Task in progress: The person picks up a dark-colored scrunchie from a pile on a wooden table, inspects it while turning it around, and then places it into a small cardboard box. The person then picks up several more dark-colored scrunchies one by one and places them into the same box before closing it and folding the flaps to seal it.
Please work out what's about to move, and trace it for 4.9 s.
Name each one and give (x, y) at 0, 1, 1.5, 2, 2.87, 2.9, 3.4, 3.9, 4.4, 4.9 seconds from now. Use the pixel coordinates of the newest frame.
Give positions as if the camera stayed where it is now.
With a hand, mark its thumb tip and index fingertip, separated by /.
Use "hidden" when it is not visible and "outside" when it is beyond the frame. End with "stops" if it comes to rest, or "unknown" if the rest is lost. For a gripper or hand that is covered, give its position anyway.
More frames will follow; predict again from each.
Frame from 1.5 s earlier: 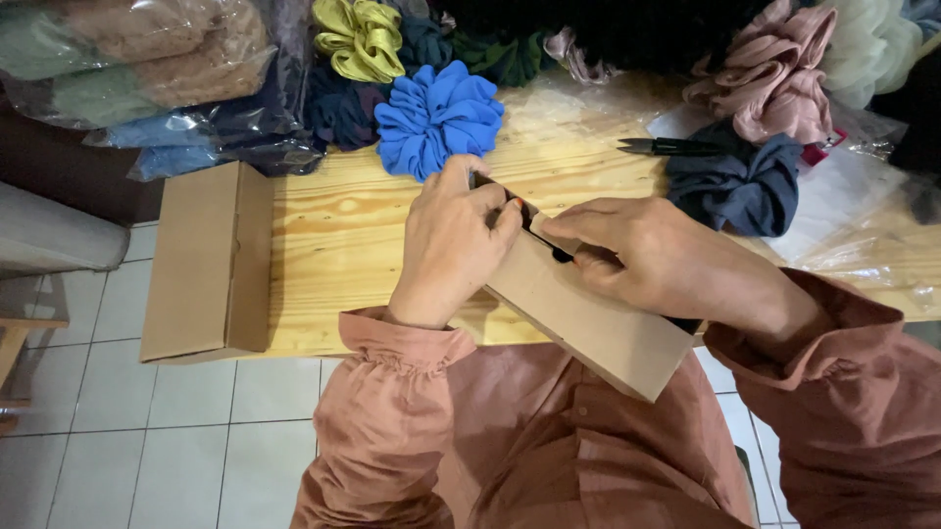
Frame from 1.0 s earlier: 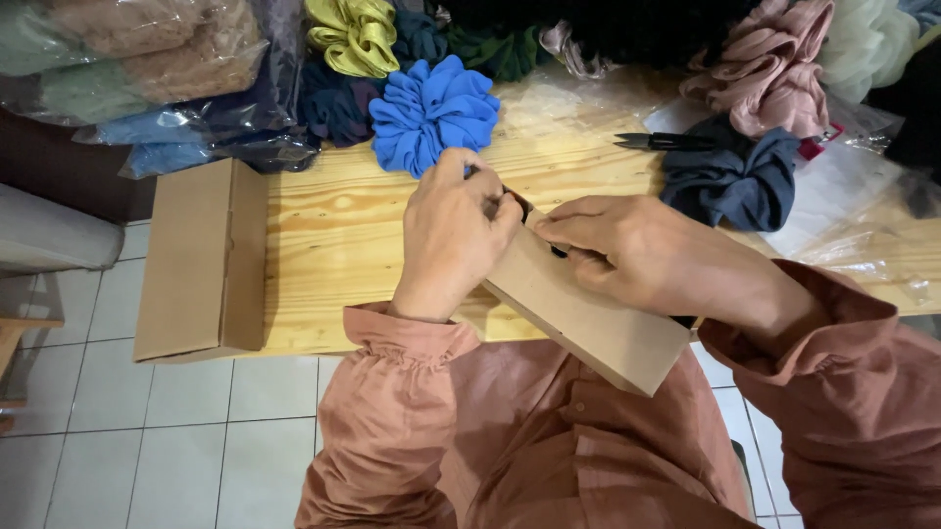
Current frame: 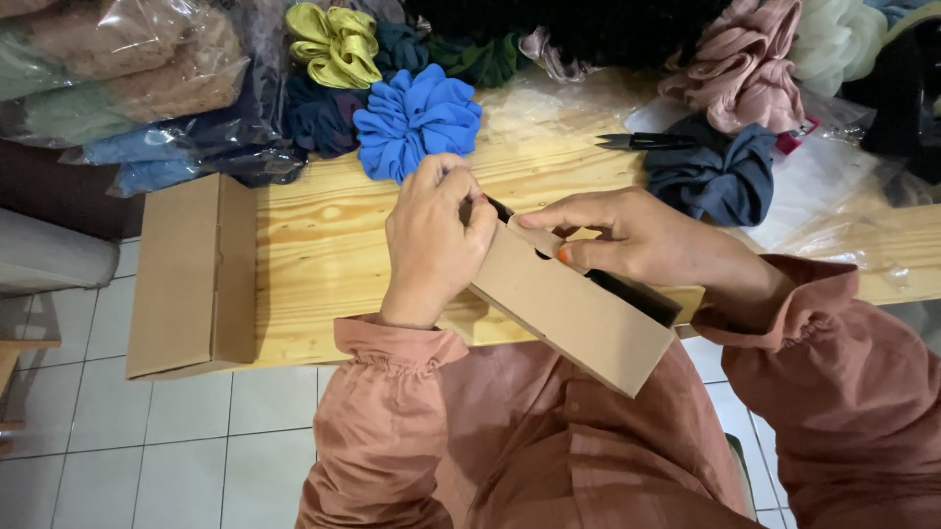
brown cardboard box: (568, 304) (559, 250) (554, 252) (535, 268) (530, 262) (530, 260) (544, 255) (547, 270) (94, 289) (147, 274)
left hand: (481, 202)/(471, 209) (504, 291)/(475, 201) (503, 300)/(478, 248) (468, 310)/(444, 276) (456, 314)/(417, 246) (458, 315)/(417, 246) (471, 297)/(421, 235) (452, 300)/(407, 239) (71, 385)/(31, 394) (99, 336)/(53, 363)
right hand: (566, 250)/(523, 220) (578, 302)/(531, 192) (563, 301)/(524, 232) (593, 290)/(587, 218) (601, 262)/(599, 197) (603, 260)/(601, 199) (520, 353)/(495, 295) (540, 380)/(514, 317) (628, 268)/(624, 220) (600, 277)/(597, 252)

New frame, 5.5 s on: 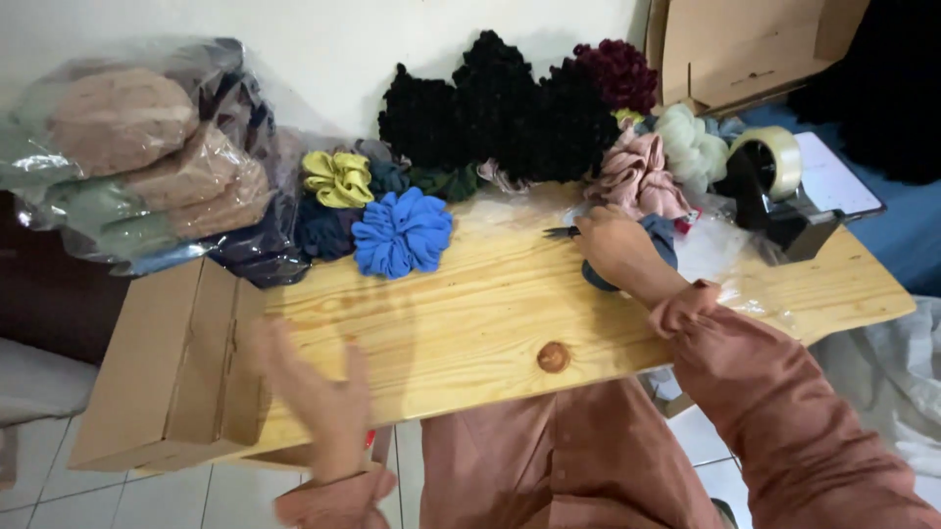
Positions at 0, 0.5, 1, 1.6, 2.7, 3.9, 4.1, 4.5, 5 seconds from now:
black thread snips: (570, 231) (577, 191) (560, 133) (526, 153) (501, 234) (486, 233) (495, 231) stops
black ruffled scrunchie: (570, 128) (570, 128) (546, 144) (492, 242) (356, 212) (457, 231) stops
left hand: (343, 347)/(278, 325) (430, 340)/(394, 306) (430, 326)/(410, 291) (470, 222)/(463, 213) (324, 254)/(343, 234) (470, 241)/(460, 218) (471, 247)/(457, 216) (469, 244)/(451, 213) (463, 237)/(451, 214)
right hand: (576, 235)/(582, 235) (576, 195)/(576, 191) (567, 143)/(579, 146) (522, 168)/(532, 160) (486, 263)/(493, 239) (493, 233)/(473, 227) (500, 226)/(478, 225) (497, 232)/(479, 225) (506, 232)/(487, 227)

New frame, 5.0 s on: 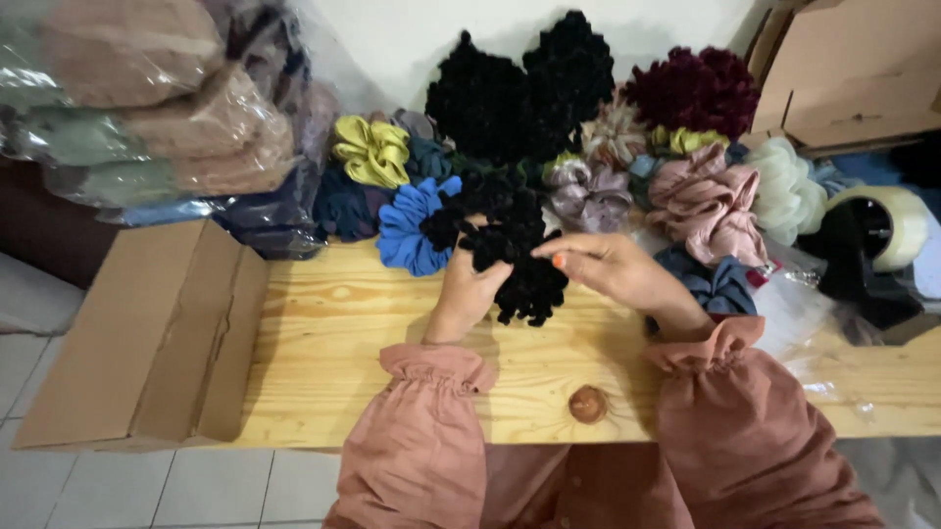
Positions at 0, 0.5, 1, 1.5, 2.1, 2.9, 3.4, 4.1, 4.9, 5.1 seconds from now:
black thread snips: (551, 256) (551, 249) (554, 249) (548, 255) (555, 246) (555, 243) (560, 238) (552, 261) (557, 248) (555, 248)
left hand: (510, 251)/(502, 223) (528, 248)/(523, 250) (511, 251)/(507, 240) (527, 255)/(522, 254) (518, 263)/(508, 251) (519, 274)/(513, 260) (519, 256)/(507, 257) (524, 246)/(505, 226) (518, 266)/(512, 238) (532, 273)/(518, 245)
right hand: (563, 256)/(541, 245) (563, 252)/(540, 241) (561, 254)/(542, 240) (560, 261)/(541, 242) (567, 249)/(548, 233) (564, 245)/(547, 231) (573, 239)/(553, 226) (566, 263)/(543, 239) (571, 250)/(550, 236) (568, 250)/(547, 240)

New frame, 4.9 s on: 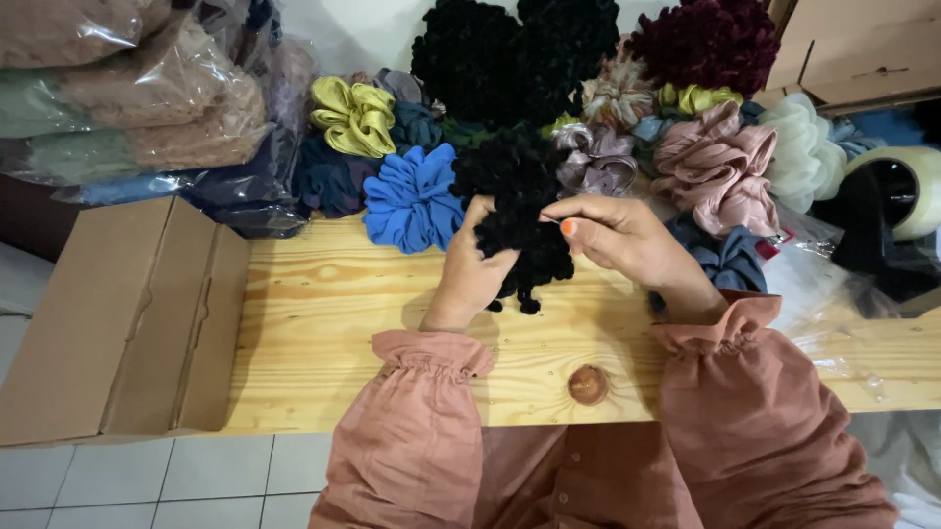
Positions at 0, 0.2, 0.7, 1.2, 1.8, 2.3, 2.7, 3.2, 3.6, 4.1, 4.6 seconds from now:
left hand: (514, 240)/(508, 210) (529, 248)/(514, 218) (503, 224)/(492, 210) (511, 238)/(501, 219) (520, 238)/(513, 225) (500, 212)/(493, 205) (497, 215)/(493, 222) (523, 229)/(513, 224) (518, 228)/(502, 205) (516, 228)/(503, 192) (522, 235)/(499, 189)

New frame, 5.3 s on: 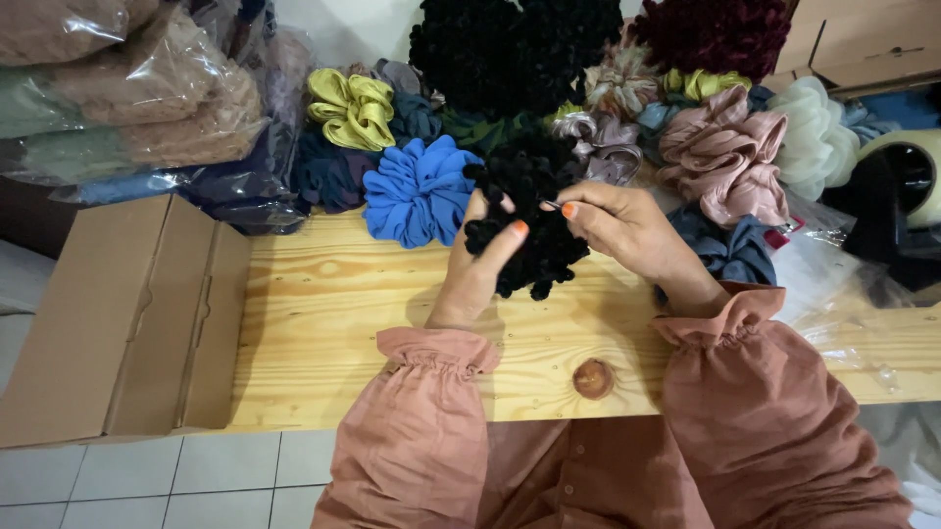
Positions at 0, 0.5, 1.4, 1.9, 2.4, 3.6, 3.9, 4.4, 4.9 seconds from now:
black thread snips: (557, 206) (556, 210) (552, 214) (554, 214) (574, 192) (554, 221) (552, 216) stops
black ruffled scrunchie: (526, 216) (521, 216) (515, 216) (507, 215) (510, 214) (529, 223) (529, 225) (526, 222) (519, 221)
left hand: (521, 221)/(512, 200) (518, 211)/(492, 207) (490, 198)/(477, 187) (484, 210)/(465, 177) (480, 222)/(464, 187) (524, 219)/(503, 200) (531, 226)/(511, 205) (519, 218)/(501, 196) (525, 212)/(500, 199)
right hand: (569, 208)/(549, 211) (560, 214)/(542, 206) (558, 214)/(545, 205) (561, 215)/(546, 208) (583, 197)/(564, 190) (565, 226)/(543, 209) (562, 221)/(545, 202) (568, 214)/(548, 202) (574, 217)/(545, 209)

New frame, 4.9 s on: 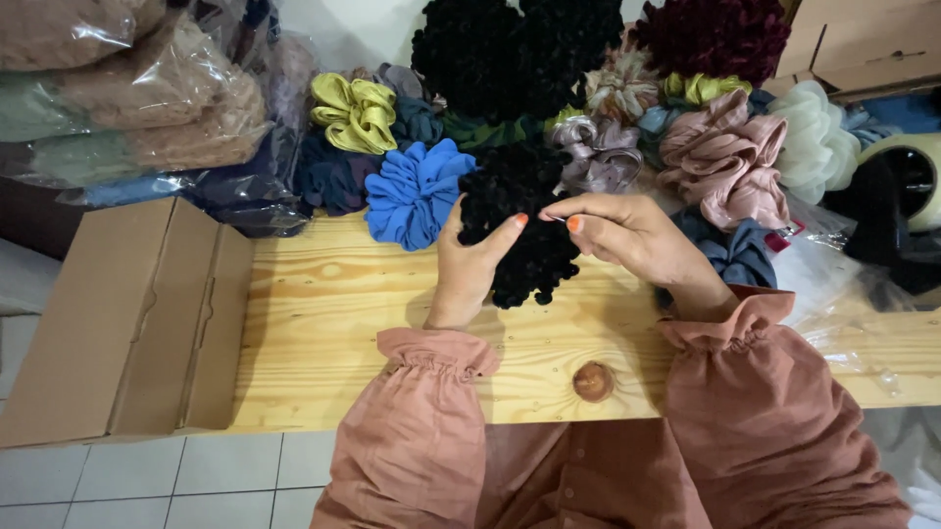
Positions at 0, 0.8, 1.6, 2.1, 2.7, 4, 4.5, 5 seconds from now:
black thread snips: (560, 217) (566, 213) (563, 213) (560, 218) (558, 214) (565, 206) (568, 216) (578, 201)
left hand: (527, 214)/(502, 202) (544, 240)/(524, 210) (515, 225)/(494, 223) (513, 238)/(496, 215) (507, 231)/(505, 202) (497, 233)/(481, 213) (518, 223)/(498, 211) (518, 218)/(500, 211)
right hand: (575, 220)/(546, 211) (578, 212)/(555, 201) (572, 216)/(548, 206) (569, 221)/(546, 209) (567, 217)/(550, 203) (573, 208)/(557, 198) (575, 219)/(556, 207) (587, 207)/(565, 184)

